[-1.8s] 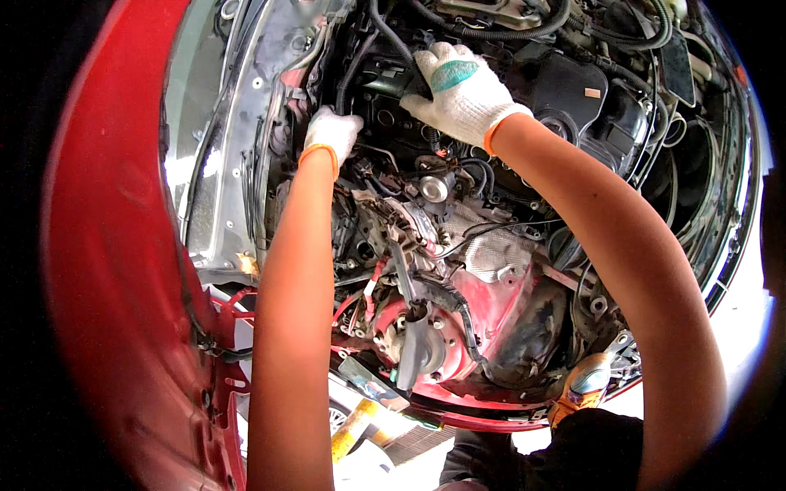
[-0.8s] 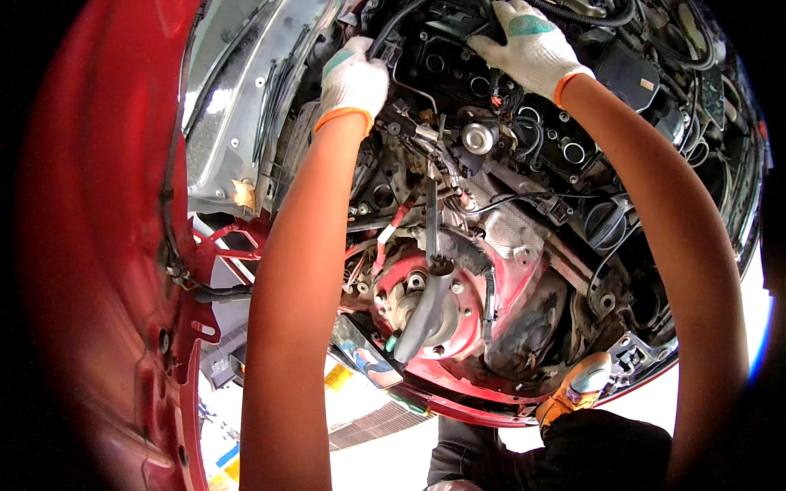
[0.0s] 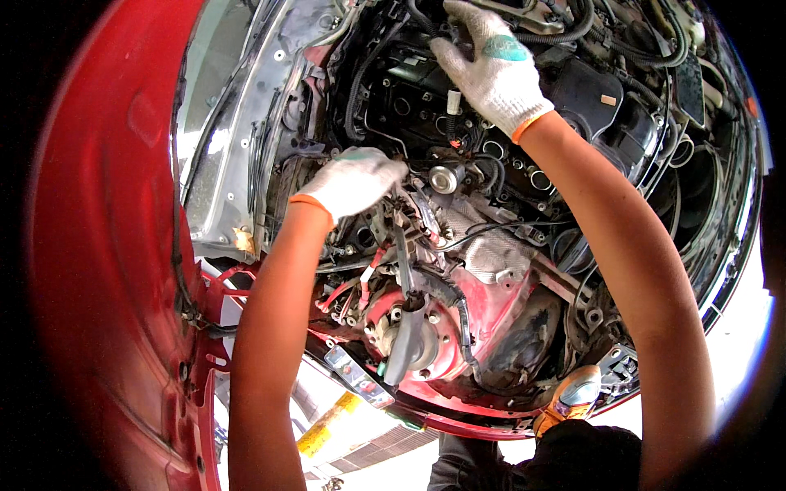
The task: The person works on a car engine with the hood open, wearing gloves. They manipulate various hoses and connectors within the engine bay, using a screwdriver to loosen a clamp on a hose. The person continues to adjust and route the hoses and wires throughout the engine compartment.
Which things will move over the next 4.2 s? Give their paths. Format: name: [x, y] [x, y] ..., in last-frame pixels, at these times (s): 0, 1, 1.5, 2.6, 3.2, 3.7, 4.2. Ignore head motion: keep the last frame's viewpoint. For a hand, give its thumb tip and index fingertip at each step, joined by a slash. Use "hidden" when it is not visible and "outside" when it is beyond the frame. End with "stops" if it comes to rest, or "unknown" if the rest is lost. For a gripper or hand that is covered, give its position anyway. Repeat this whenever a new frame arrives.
black corrugated cable with white label: [442, 49] [455, 71] stops
thin black wire with connector: [496, 167] [410, 183] [420, 194] [363, 160] [369, 137] [436, 152] [441, 145]
left hand: [402, 176]/[391, 178] [338, 149]/[359, 182] [397, 157]/[396, 143] [338, 155]/[338, 142] [401, 135]/[391, 134] [399, 169]/[385, 149] [393, 170]/[385, 170]
right hand: [448, 38]/[459, 7] [472, 249]/[460, 220] [484, 250]/[476, 241] [465, 234]/[459, 223] [400, 146]/[388, 124] [474, 234]/[474, 226] [471, 233]/[468, 224]

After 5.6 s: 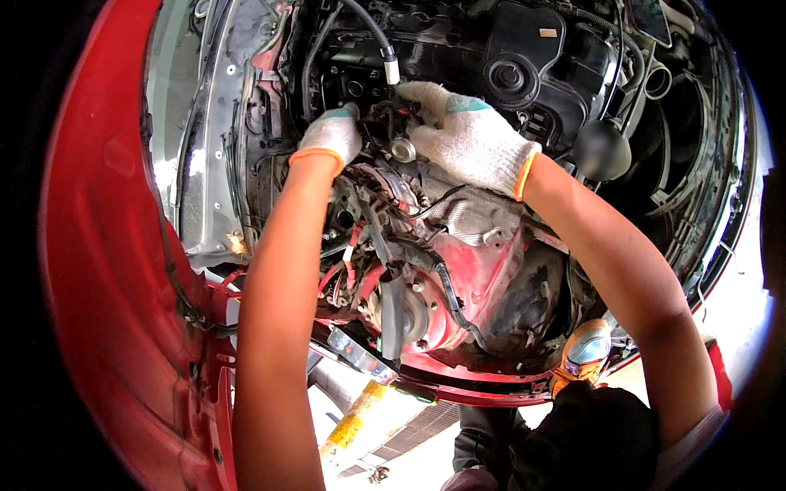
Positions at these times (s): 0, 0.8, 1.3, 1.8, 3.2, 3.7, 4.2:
thin black wire with connector: [387, 110] [348, 149] [384, 160] [356, 139] stops
left hand: [352, 132]/[351, 118] [325, 156]/[337, 142] [371, 157]/[374, 154] [288, 84]/[288, 73] [327, 91]/[325, 89] [328, 88]/[322, 87] [329, 79]/[330, 83]
right hand: [422, 131]/[417, 98] [458, 206]/[447, 193] [419, 202]/[420, 165] [443, 206]/[437, 201] [469, 203]/[469, 201] [475, 206]/[479, 204] [487, 179]/[479, 167]

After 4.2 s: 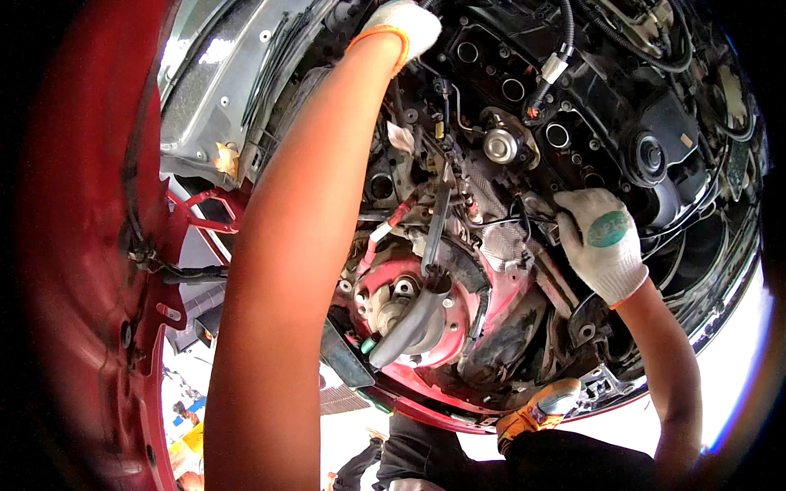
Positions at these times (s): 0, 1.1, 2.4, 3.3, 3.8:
left hand: [426, 25]/[418, 30] [421, 36]/[412, 30] [413, 29]/[399, 29] [406, 29]/[391, 16] [403, 31]/[390, 18]
right hand: [563, 222]/[559, 205] [466, 160]/[460, 139] [460, 159]/[457, 148] [458, 158]/[455, 147] [448, 162]/[448, 146]

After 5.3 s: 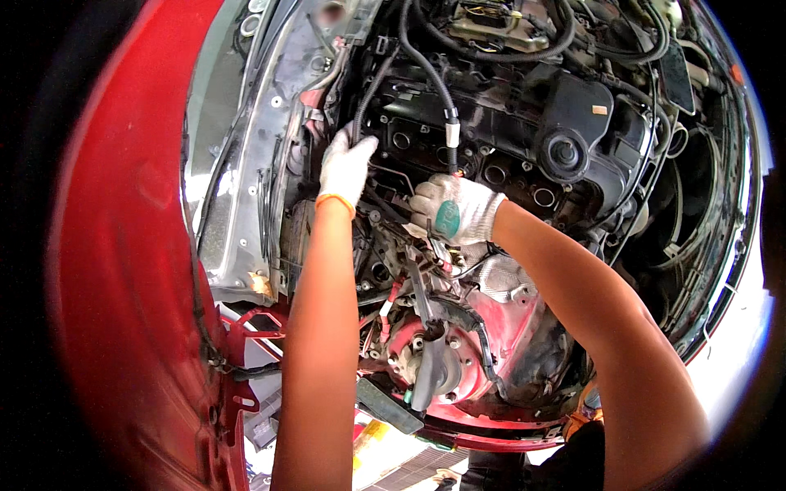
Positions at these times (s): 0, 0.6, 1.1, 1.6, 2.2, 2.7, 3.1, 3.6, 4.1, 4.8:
black corrugated hose: [370, 92] [365, 101] [369, 96] [357, 96] [364, 95] [358, 106] [355, 106] [359, 100] [351, 99] [360, 95]
left hand: [374, 140]/[359, 124] [371, 142]/[356, 128] [372, 147]/[350, 123] [355, 149]/[354, 139] [366, 132]/[360, 132] [376, 122]/[347, 109] [357, 131]/[354, 124] [349, 139]/[346, 132] [345, 143]/[352, 135] [364, 131]/[361, 131]
right hand: [432, 224]/[428, 216] [435, 221]/[430, 214] [433, 222]/[431, 216] [431, 223]/[426, 214] [436, 226]/[431, 214] [444, 219]/[424, 196] [440, 219]/[419, 202] [437, 218]/[423, 204] [439, 218]/[424, 207] [419, 203]/[419, 192]

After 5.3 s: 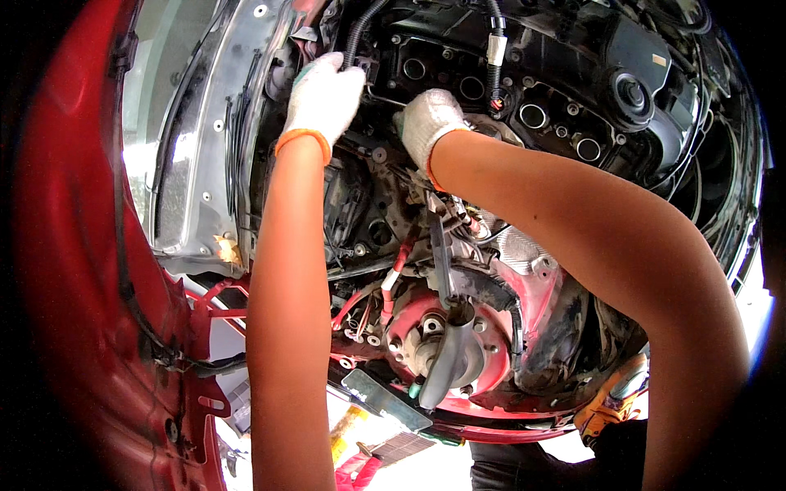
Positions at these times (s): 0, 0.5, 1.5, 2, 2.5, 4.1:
black corrugated hose: [359, 28] [359, 29] [358, 46] stops
left hand: [357, 67]/[338, 55] [356, 67]/[340, 60] [226, 223]/[227, 204] [278, 367]/[281, 348] [343, 416]/[339, 405] [435, 458]/[436, 457]
right hand: [421, 152]/[422, 141] [421, 149]/[422, 140] [427, 132]/[410, 111] [398, 93]/[396, 90] [400, 102]/[403, 85] [484, 348]/[485, 338]

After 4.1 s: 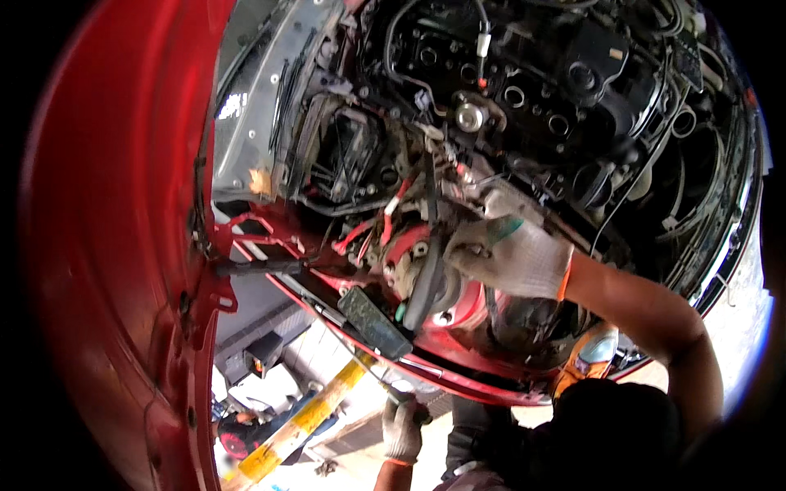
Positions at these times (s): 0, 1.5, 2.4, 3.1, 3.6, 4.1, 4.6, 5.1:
green and yellow handled screwdriver: [386, 387] [389, 176] [355, 157] [362, 75] [375, 71] [378, 72] stops
left hand: [410, 399]/[412, 399] [398, 219]/[376, 194] [350, 192]/[339, 168] [352, 76]/[354, 73] [367, 73]/[369, 69] [374, 78]/[372, 72] [373, 80]/[366, 72] [380, 79]/[372, 73]
right hand: [462, 264]/[464, 260] [423, 96]/[417, 81] [419, 96]/[417, 92] [436, 101]/[431, 71] [440, 105]/[427, 69] [439, 106]/[427, 75] [439, 101]/[427, 76] [434, 100]/[427, 79]

